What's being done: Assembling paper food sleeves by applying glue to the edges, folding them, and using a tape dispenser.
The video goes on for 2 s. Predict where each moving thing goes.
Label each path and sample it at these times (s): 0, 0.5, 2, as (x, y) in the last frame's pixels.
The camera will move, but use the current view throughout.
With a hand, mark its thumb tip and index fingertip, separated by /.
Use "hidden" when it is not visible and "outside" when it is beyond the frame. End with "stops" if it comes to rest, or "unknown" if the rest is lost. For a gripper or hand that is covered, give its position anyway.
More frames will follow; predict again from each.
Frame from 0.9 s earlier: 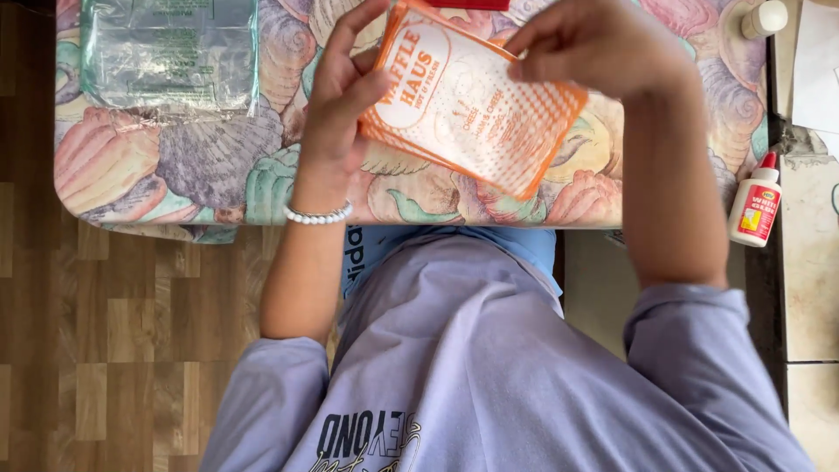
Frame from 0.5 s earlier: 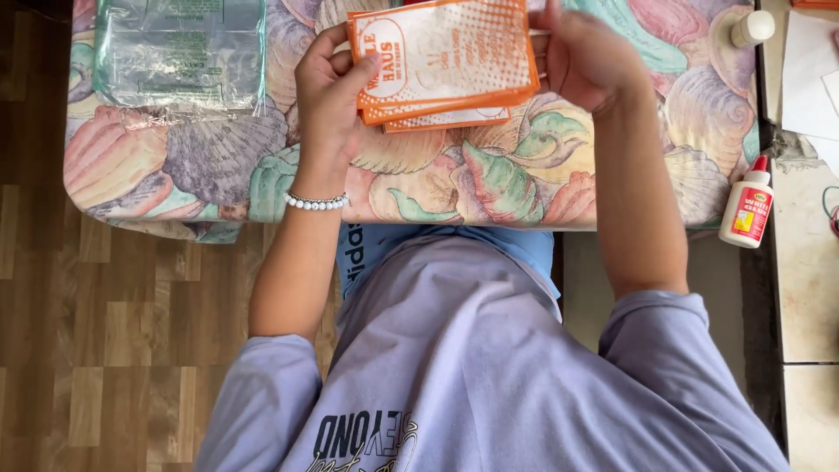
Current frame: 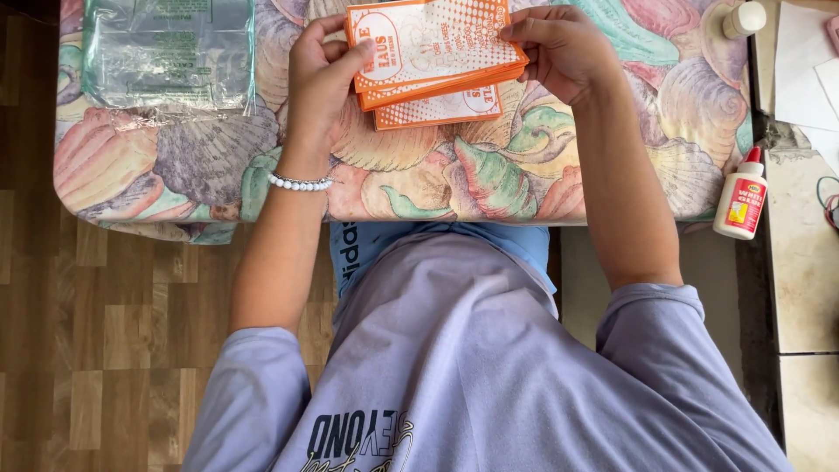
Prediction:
stack of orange and white paper sleeves: (435, 50) (443, 49) (435, 78)
left hand: (373, 40)/(354, 21) (410, 132)/(434, 2) (423, 145)/(443, 5)
right hand: (501, 36)/(501, 36) (504, 44)/(500, 37) (493, 90)/(503, 8)

